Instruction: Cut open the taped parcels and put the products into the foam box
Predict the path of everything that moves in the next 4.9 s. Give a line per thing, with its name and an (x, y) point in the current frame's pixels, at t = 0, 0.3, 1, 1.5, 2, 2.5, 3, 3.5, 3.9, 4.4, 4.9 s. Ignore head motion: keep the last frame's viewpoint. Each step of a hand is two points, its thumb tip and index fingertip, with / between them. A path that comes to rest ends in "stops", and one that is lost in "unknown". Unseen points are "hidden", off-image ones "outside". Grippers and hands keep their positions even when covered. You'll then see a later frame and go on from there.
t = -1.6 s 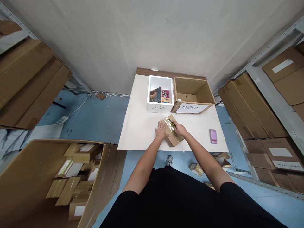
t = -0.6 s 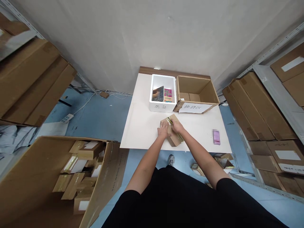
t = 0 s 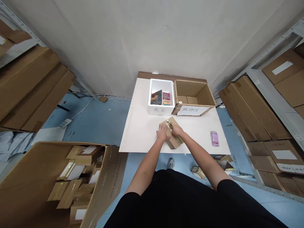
small taped cardboard parcel: (172, 133) (172, 132) (173, 131) (173, 131) (170, 129) (167, 131) stops
black and yellow utility knife: (170, 125) (172, 127) (183, 139) (195, 136) (186, 128) (186, 133) (187, 135) (185, 134) (187, 135) (190, 139) (185, 139)
left hand: (172, 138)/(167, 125) (171, 137)/(167, 125) (171, 136)/(166, 125) (172, 135)/(166, 125) (178, 144)/(178, 133) (174, 144)/(175, 134) (173, 144)/(174, 133) (174, 144)/(174, 133) (174, 145)/(175, 134) (178, 136)/(175, 129) (175, 134)/(175, 124)
right hand: (171, 130)/(170, 123) (172, 133)/(171, 125) (184, 147)/(180, 140) (190, 140)/(195, 133) (180, 132)/(187, 125) (185, 132)/(185, 134) (185, 135)/(187, 138) (184, 133)/(187, 138) (184, 134)/(189, 138) (191, 136)/(189, 142) (185, 140)/(184, 137)

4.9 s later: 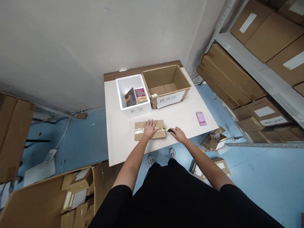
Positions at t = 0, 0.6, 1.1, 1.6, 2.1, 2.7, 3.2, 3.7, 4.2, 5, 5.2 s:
black and yellow utility knife: (171, 131) (170, 132) (177, 131) (169, 132) (169, 120) (170, 129) (163, 121) (162, 117) (165, 120) (170, 128) (173, 131)
left hand: (159, 130)/(157, 120) (160, 131)/(157, 122) (160, 130)/(157, 122) (158, 127)/(156, 122) (153, 131)/(148, 125) (153, 134)/(146, 132) (152, 144)/(156, 131) (162, 140)/(158, 131) (160, 142)/(158, 133) stops
right hand: (171, 133)/(170, 129) (169, 134)/(170, 131) (174, 131)/(176, 131) (165, 133)/(168, 133) (163, 122)/(168, 121) (164, 133)/(170, 130) (160, 127)/(163, 122) (159, 124)/(163, 120) (163, 123)/(164, 123) (168, 132)/(174, 131) (169, 134)/(175, 133)

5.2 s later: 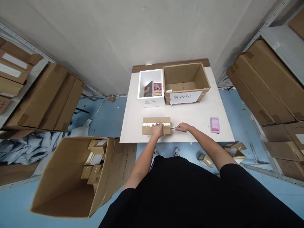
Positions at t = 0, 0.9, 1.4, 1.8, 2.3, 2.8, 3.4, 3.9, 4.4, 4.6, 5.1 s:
small taped cardboard parcel: (156, 126) (155, 126) (156, 126) (155, 126) (159, 125) (144, 125) (154, 120) (154, 121) (157, 121) stops
black and yellow utility knife: (178, 129) (174, 128) (183, 126) (179, 125) (173, 123) (154, 125) (160, 125) (161, 122) (155, 114) stops
left hand: (163, 136)/(162, 125) (162, 125)/(161, 118) (162, 124)/(161, 119) (162, 124)/(159, 118) (159, 130)/(155, 122) (137, 128)/(140, 128) (152, 127)/(151, 126) (155, 126)/(153, 112) (158, 126)/(153, 114) stops
right hand: (173, 130)/(180, 131) (173, 130)/(173, 127) (181, 129)/(183, 127) unknown

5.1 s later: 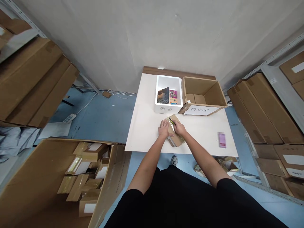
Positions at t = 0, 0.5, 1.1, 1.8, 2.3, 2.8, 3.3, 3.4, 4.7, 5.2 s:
small taped cardboard parcel: (173, 130) (173, 131) (174, 131) (175, 130) (173, 131) (167, 130) stops
black and yellow utility knife: (172, 123) (172, 123) (173, 125) (190, 145) (191, 133) (184, 126) (186, 136) (186, 135) (185, 140) (187, 138)
left hand: (175, 135)/(169, 122) (174, 135)/(169, 122) (174, 136)/(168, 121) (174, 134)/(168, 121) (173, 136)/(164, 125) (177, 143)/(179, 132) (174, 144)/(177, 134) (174, 144)/(176, 134) (176, 131)/(175, 122) (176, 131)/(175, 123)
right hand: (175, 125)/(172, 120) (174, 125)/(171, 121) (175, 133)/(173, 125) (193, 150)/(188, 145) (184, 133)/(190, 129) (179, 130)/(184, 123) (187, 137)/(185, 137) (187, 136)/(187, 137) (183, 142)/(184, 136) (188, 141)/(191, 136)

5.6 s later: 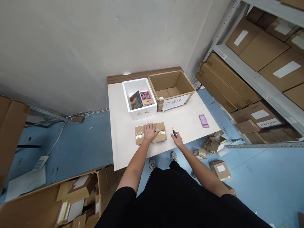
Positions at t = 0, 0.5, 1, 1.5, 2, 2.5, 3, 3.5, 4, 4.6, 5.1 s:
small taped cardboard parcel: (151, 134) (156, 135) (163, 133) (148, 135) stops
black and yellow utility knife: (174, 133) (171, 124) (177, 132) (160, 120) (161, 121) (169, 133) (173, 139) (170, 134) (170, 136) (167, 134) (176, 136)
left hand: (159, 130)/(156, 123) (158, 135)/(154, 128) (163, 146)/(167, 135) (162, 139)/(154, 133) (158, 143)/(158, 134) (158, 144)/(157, 134) (158, 144)/(157, 134) (157, 136)/(153, 125) (155, 134)/(153, 125) stops
right hand: (172, 134)/(173, 132) (166, 125)/(171, 124) (172, 135)/(176, 131) (157, 126)/(162, 120) (159, 124)/(161, 121) (166, 134)/(171, 136) (166, 138)/(172, 140) (169, 133)/(169, 136) (168, 137)/(167, 135) (168, 135)/(168, 133) (175, 130)/(176, 134)

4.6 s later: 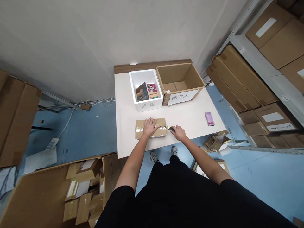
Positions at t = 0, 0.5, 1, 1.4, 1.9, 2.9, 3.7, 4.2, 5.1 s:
small taped cardboard parcel: (151, 128) (151, 129) (155, 130) (156, 131) (146, 130) (146, 131) (144, 128) (135, 131) (133, 130)
black and yellow utility knife: (171, 129) (180, 131) (183, 127) (180, 128) stops
green and white product packet: hidden hidden hidden hidden hidden (145, 131) (145, 131) (135, 133) (127, 133)
left hand: (158, 126)/(156, 119) (159, 127)/(156, 119) (161, 126)/(155, 120) (161, 125)/(155, 120) (142, 129)/(140, 130) (141, 134)/(141, 131) (148, 146)/(149, 145) (137, 148)/(140, 146) (137, 146)/(138, 145)
right hand: (171, 130)/(172, 128) (179, 126)/(180, 130) (185, 122)/(183, 123) (165, 131)/(169, 125) (150, 120)/(157, 114) unknown

